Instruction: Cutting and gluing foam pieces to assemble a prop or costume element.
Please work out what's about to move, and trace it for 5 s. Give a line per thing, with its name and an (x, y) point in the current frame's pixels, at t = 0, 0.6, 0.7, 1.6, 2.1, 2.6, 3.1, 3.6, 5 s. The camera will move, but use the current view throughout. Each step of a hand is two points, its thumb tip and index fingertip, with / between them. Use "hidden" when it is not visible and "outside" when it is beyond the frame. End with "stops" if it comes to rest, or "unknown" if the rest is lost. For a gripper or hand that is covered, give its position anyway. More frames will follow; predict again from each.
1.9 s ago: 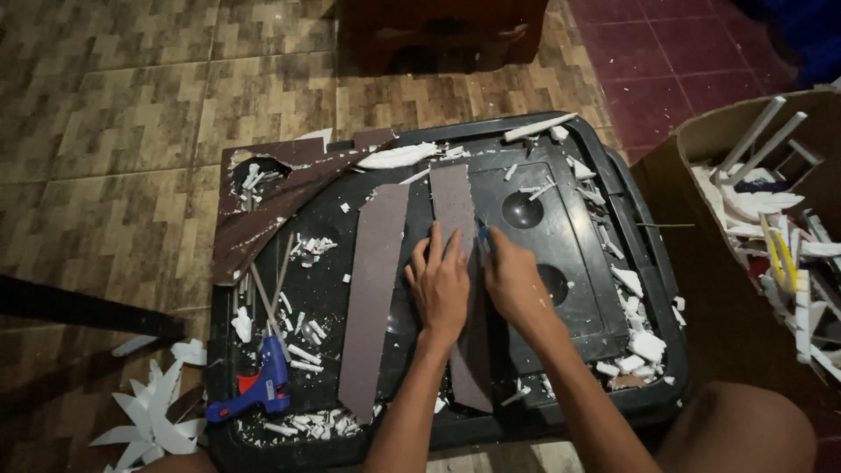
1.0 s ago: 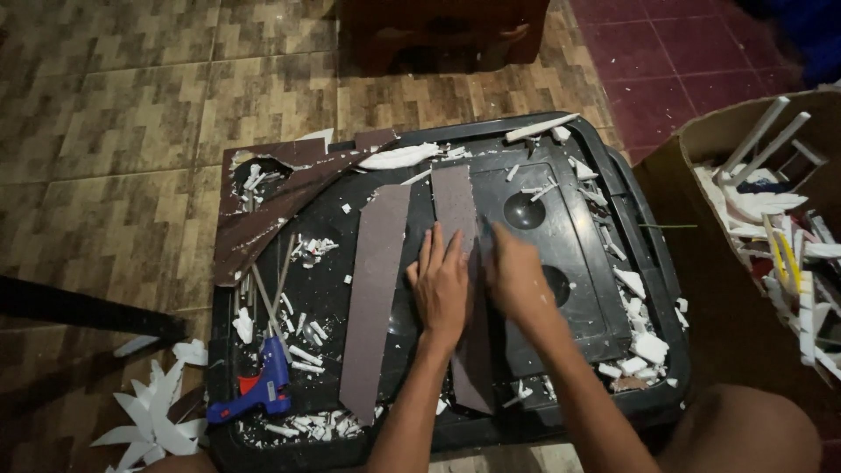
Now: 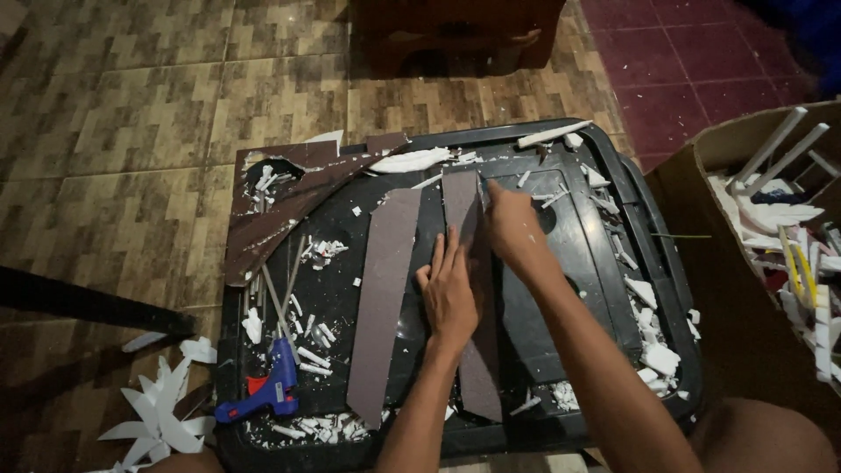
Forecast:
blue utility knife: (485, 189) (482, 193) (480, 192) (483, 200) (483, 209) (488, 217) (494, 227) (496, 201) (483, 199)
left hand: (469, 275)/(466, 247) (478, 266)/(472, 240) (478, 266)/(470, 241) (472, 270)/(467, 246) (475, 272)/(469, 240) (476, 262)/(472, 240) (474, 258)/(471, 236) (474, 260)/(471, 238) (473, 273)/(468, 249)
right hand: (491, 213)/(488, 187) (489, 212)/(481, 192) (488, 211)/(480, 188) (492, 238)/(489, 192) (491, 249)/(488, 202) (494, 258)/(496, 210) (501, 236)/(501, 215) (500, 227)/(501, 192) (493, 227)/(487, 197)

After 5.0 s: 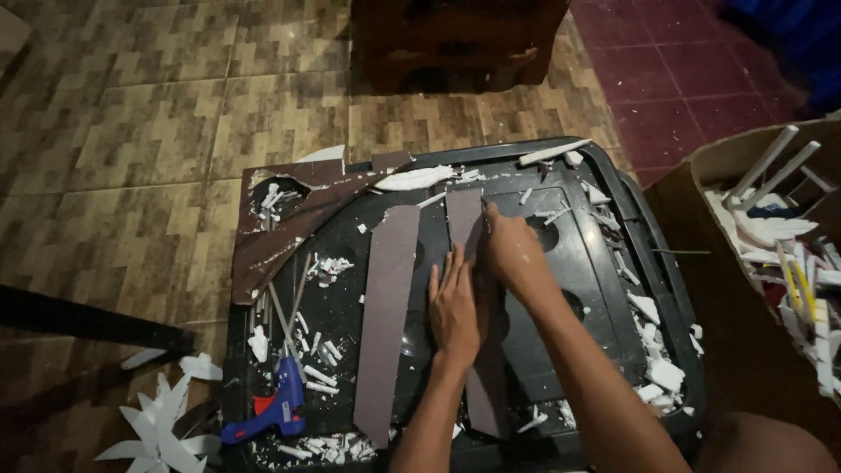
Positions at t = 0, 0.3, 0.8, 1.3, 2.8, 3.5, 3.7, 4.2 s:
blue utility knife: (486, 212) (487, 211) (487, 216) (484, 223) (486, 238) (490, 254) stops
right hand: (497, 240)/(489, 209) (496, 224)/(486, 206) (495, 242)/(486, 214) (490, 251)/(487, 220) (496, 274)/(491, 235) (502, 292)/(496, 250) stops

